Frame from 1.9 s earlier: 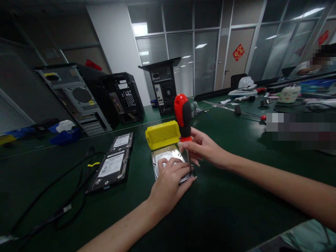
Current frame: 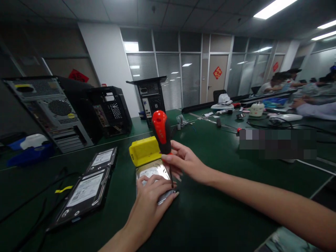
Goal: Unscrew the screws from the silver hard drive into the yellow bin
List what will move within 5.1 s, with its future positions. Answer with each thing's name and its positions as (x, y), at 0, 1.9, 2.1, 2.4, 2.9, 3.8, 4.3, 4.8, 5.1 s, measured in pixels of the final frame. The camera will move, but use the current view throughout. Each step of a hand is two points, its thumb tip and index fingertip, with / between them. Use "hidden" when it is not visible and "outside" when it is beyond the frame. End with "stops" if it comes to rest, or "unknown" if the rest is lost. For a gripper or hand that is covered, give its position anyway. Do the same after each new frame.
red and black screwdriver: (164, 142) (196, 150) (197, 151) (194, 145) (176, 136) (173, 142) (176, 145) stops
right hand: (163, 157)/(162, 153) (204, 149)/(205, 146) (201, 159)/(199, 150) (200, 148)/(196, 145) (172, 143)/(169, 138) (170, 150)/(168, 147) (165, 160)/(169, 145) (169, 156)/(165, 147) (168, 157)/(165, 147)

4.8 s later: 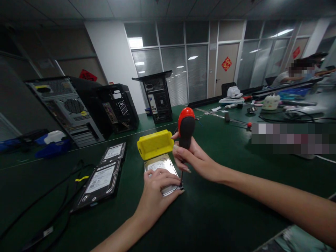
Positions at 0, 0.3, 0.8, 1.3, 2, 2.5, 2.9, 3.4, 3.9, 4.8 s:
red and black screwdriver: (185, 139) (185, 139) (184, 139) (185, 135) (186, 135) (189, 134) (186, 136) (186, 136) (181, 137) (171, 145)
left hand: (181, 191)/(182, 186) (181, 191)/(182, 186) (181, 190)/(181, 185) (181, 184)/(181, 183) (182, 185)/(182, 185) (181, 183)/(183, 186) (178, 195)/(183, 179) (180, 190)/(184, 180) (184, 188)/(183, 180) (183, 189)/(184, 186)
right hand: (176, 149)/(172, 140) (175, 149)/(172, 141) (175, 150)/(171, 141) (176, 143)/(173, 135) (177, 142)/(174, 135) (179, 141)/(176, 134) (177, 144)/(174, 136) (176, 144)/(173, 134) (170, 146)/(175, 139) (172, 143)/(168, 145)

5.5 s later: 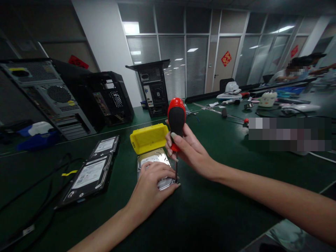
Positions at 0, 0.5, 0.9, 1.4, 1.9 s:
red and black screwdriver: (176, 131) (178, 130) (181, 131) (179, 132) (184, 133)

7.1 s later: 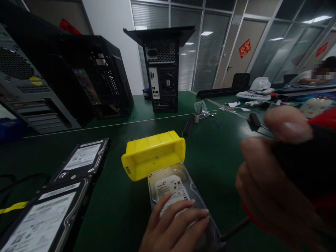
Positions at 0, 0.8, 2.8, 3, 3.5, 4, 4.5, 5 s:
left hand: (192, 229)/(207, 222) (202, 243)/(213, 229) outside/(216, 229) (210, 251)/(215, 228) outside/(215, 229) stops

